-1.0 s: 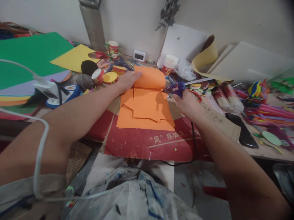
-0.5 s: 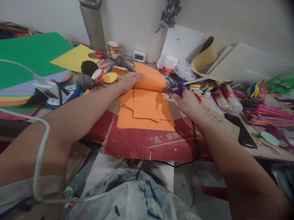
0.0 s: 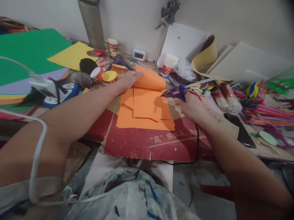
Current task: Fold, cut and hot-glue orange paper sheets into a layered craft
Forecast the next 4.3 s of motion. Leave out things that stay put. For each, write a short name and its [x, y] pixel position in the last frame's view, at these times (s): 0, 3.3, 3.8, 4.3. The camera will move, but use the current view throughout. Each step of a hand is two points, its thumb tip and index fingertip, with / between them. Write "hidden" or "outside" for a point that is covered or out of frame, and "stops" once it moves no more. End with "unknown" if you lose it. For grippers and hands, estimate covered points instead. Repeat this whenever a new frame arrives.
blue hot glue gun: [178, 92] [168, 87] stops
right hand: [174, 100]/[174, 99] [164, 94]/[165, 90] unknown

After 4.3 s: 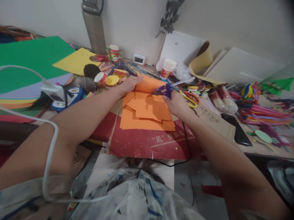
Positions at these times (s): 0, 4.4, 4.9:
blue hot glue gun: [166, 90] [226, 123] [226, 123]
orange cut paper sheet: [150, 85] [154, 90] [150, 97]
right hand: [164, 97]/[165, 94] [166, 99]/[159, 93] [172, 106]/[158, 105]

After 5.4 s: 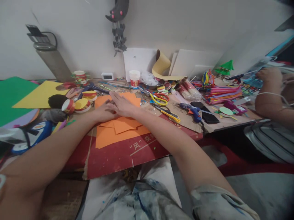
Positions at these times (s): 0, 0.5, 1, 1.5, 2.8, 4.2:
left hand: [122, 113]/[125, 101] [123, 113]/[120, 100] [124, 115]/[117, 101] [130, 114]/[122, 100] [124, 111]/[119, 101] [129, 114]/[122, 98]
right hand: [107, 105]/[110, 93] [118, 108]/[116, 101] [122, 108]/[126, 99] [123, 106]/[123, 99] [120, 103]/[124, 98] [126, 101]/[131, 92]

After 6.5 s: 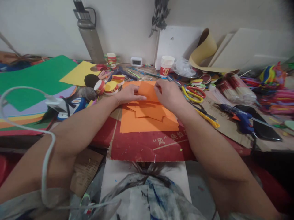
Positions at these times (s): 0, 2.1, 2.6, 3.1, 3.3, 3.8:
blue hot glue gun: [241, 117] [256, 87] [241, 158] [215, 30] [178, 57] [175, 76]
orange cut paper sheet: [149, 92] [155, 90] [154, 88] [150, 81] [152, 88] [149, 78]
left hand: [148, 98]/[144, 98] [145, 93]/[144, 94] [145, 93]/[144, 93] [143, 86]/[142, 87] [144, 90]/[138, 94] [142, 82]/[143, 84]
right hand: [156, 88]/[153, 90] [217, 105]/[224, 91] [247, 183]/[244, 189] [188, 66]/[200, 51] [170, 68]/[174, 65] [170, 82]/[169, 79]

